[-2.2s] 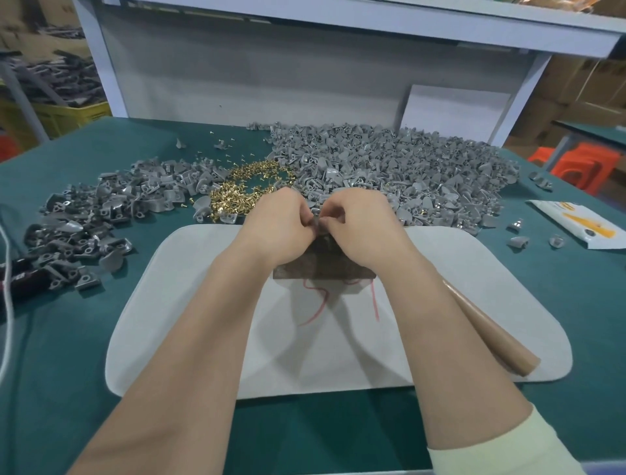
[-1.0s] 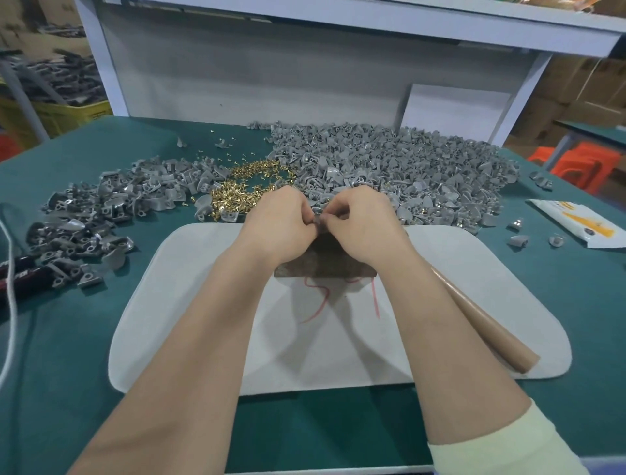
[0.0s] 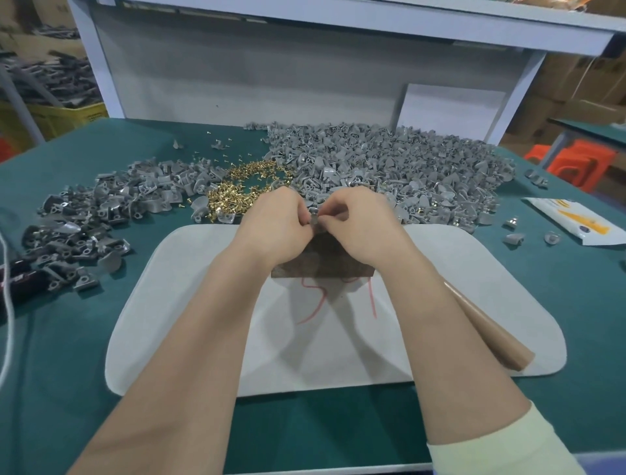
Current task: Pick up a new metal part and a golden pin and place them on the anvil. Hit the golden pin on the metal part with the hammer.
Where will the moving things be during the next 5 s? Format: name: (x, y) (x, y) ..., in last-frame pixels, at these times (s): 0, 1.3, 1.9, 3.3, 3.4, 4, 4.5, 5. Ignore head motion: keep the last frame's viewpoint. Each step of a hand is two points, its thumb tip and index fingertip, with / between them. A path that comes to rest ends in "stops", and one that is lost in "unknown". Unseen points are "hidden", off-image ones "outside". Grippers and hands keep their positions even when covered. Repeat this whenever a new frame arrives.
hammer with wooden handle: (456, 300) (433, 269) (444, 249) (439, 241) (457, 270) (413, 262) (389, 267) (389, 267)
small grey metal part: (315, 222) (318, 224) (308, 221) (310, 219) (308, 224) (313, 221) (312, 206) (188, 161)
left hand: (317, 220)/(310, 225) (307, 224)/(307, 233) (303, 223)/(298, 231) (304, 218)/(296, 231) (303, 222)/(298, 234) (308, 222)/(306, 230) (310, 196)/(310, 196) (194, 165)/(187, 151)
right hand: (317, 215)/(314, 217) (379, 230)/(379, 232) (364, 185)/(350, 144) (359, 183)/(344, 137) (347, 201)/(325, 166) (369, 216)/(380, 244) (311, 199)/(310, 198) (270, 203)/(265, 191)

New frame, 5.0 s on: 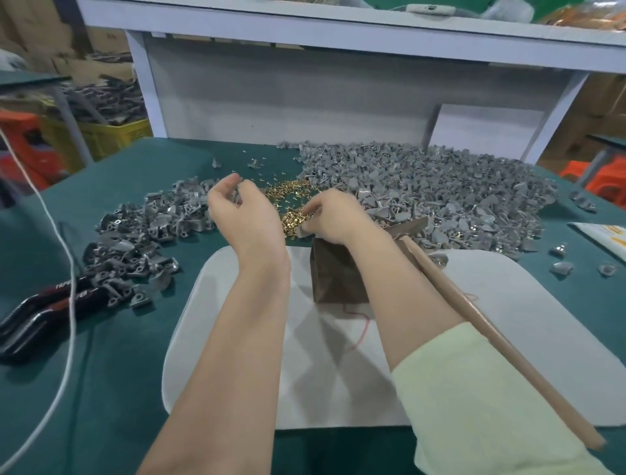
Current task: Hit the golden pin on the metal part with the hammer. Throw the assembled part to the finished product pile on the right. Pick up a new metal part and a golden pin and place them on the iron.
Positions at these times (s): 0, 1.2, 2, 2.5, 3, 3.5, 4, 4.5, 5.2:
small grey metal part: (237, 186) (354, 227) (216, 194) (271, 185) (253, 189) (264, 186) (366, 206) (371, 224) (375, 238)
tiny golden pin: hidden hidden hidden hidden hidden hidden (372, 195) (372, 233) (378, 237)
left hand: (242, 189)/(236, 177) (352, 214)/(356, 217) (225, 193)/(209, 190) (269, 187)/(269, 181) (249, 190)/(244, 180) (259, 189)/(255, 176) (368, 212)/(371, 212) (371, 233)/(372, 226) (376, 243)/(370, 233)
right hand: (307, 224)/(302, 212) (359, 240)/(356, 227) (268, 228)/(267, 230) (283, 182)/(273, 186) (301, 230)/(298, 223) (276, 228)/(275, 222) (374, 196)/(369, 190) (373, 222)/(373, 212) (379, 229)/(378, 236)

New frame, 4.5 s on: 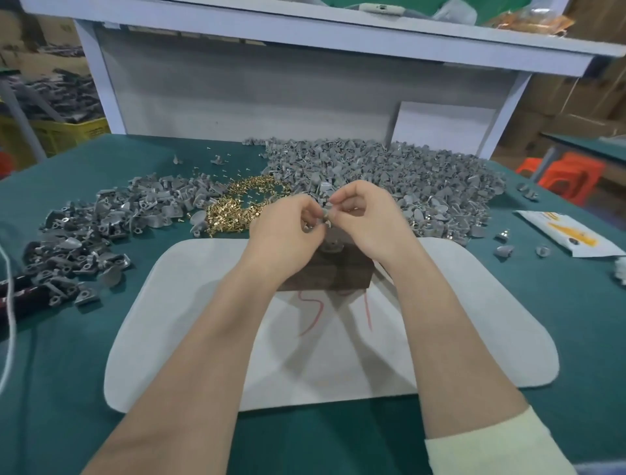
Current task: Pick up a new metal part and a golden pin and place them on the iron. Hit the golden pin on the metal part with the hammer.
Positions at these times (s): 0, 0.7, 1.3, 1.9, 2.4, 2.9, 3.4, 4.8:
hammer with wooden handle: (386, 280) (386, 280) hidden hidden hidden hidden (427, 273) (426, 278)
small grey metal part: (326, 214) (330, 227) (326, 239) (333, 242) (327, 240) (329, 241) (317, 236) (317, 237)
tiny golden pin: (328, 222) (333, 226) (328, 236) (330, 236) (327, 236) (330, 237) hidden hidden
left hand: (325, 222)/(326, 215) (331, 232)/(326, 223) (332, 241)/(327, 242) (327, 242)/(324, 244) (331, 240)/(324, 244) (327, 243)/(323, 247) (310, 239)/(308, 244) (315, 229)/(313, 234)
right hand: (328, 212)/(328, 202) (334, 219)/(333, 225) (329, 231)/(329, 237) (339, 225)/(334, 237) (329, 231)/(327, 236) (332, 228)/(328, 235) (385, 239)/(391, 246) (366, 232)/(343, 199)

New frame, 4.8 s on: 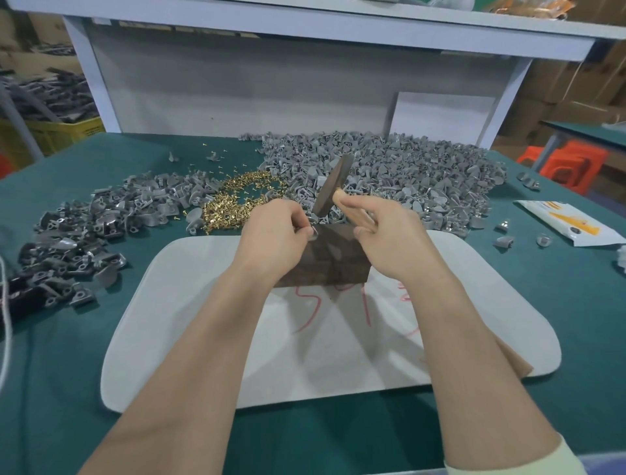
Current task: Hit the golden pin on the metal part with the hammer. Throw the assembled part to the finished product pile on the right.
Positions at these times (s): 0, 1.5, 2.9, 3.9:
hammer with wooden handle: (421, 272) (386, 267) (418, 272) (418, 272)
small grey metal part: (313, 232) (308, 228) (316, 230) (319, 203)
left hand: (311, 224)/(308, 229) (305, 231)/(307, 230) (306, 233)/(308, 232) (319, 204)/(325, 204)
right hand: (362, 226)/(338, 193) (309, 220)/(303, 221) (325, 214)/(317, 214) (325, 194)/(324, 205)

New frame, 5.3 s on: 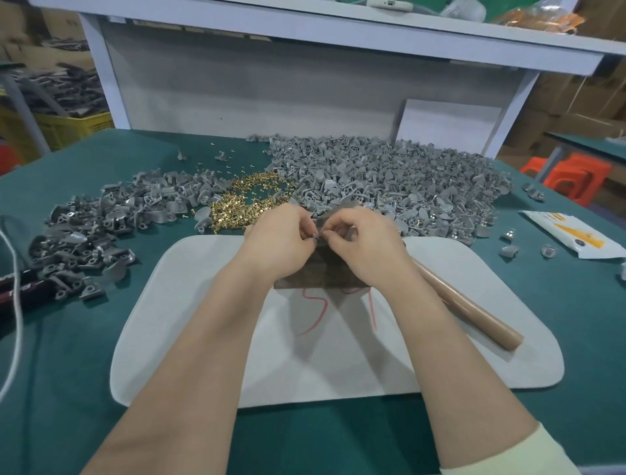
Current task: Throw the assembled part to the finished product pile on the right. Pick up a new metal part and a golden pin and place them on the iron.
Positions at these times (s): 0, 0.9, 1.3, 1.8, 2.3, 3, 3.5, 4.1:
hammer with wooden handle: (430, 281) (430, 281) (430, 281) (430, 281) (424, 273) (439, 256) (425, 249) (435, 264)
small grey metal part: (321, 238) (321, 237) (320, 237) (319, 237) (326, 237) (311, 232) (310, 231) (304, 231)
left hand: (315, 238)/(318, 238) (315, 234)/(317, 236) (313, 233)/(317, 234) (313, 233)/(316, 234) (315, 237)/(317, 240) (308, 233)/(299, 243) (305, 236)/(304, 246) (294, 232)/(293, 236)
right hand: (321, 232)/(318, 233) (321, 228)/(323, 232) (323, 227)/(322, 235) (323, 225)/(321, 234) (377, 226)/(384, 231) (373, 211)/(368, 200) (358, 213)/(380, 196) (366, 205)/(344, 187)

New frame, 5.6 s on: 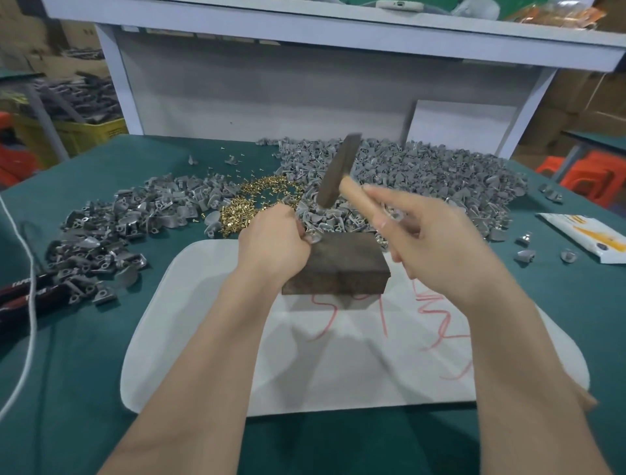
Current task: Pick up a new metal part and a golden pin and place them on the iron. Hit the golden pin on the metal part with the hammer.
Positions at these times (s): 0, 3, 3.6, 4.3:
hammer with wooden handle: (450, 274) hidden (392, 283) (392, 283)
small grey metal part: hidden (260, 173) (228, 167) (257, 166)
left hand: (304, 235)/(300, 241) (253, 179)/(257, 165) (225, 170)/(222, 160) (258, 175)/(255, 158)
right hand: (370, 211)/(351, 182) (264, 173)/(261, 175) (251, 220)/(247, 224) (288, 190)/(275, 182)

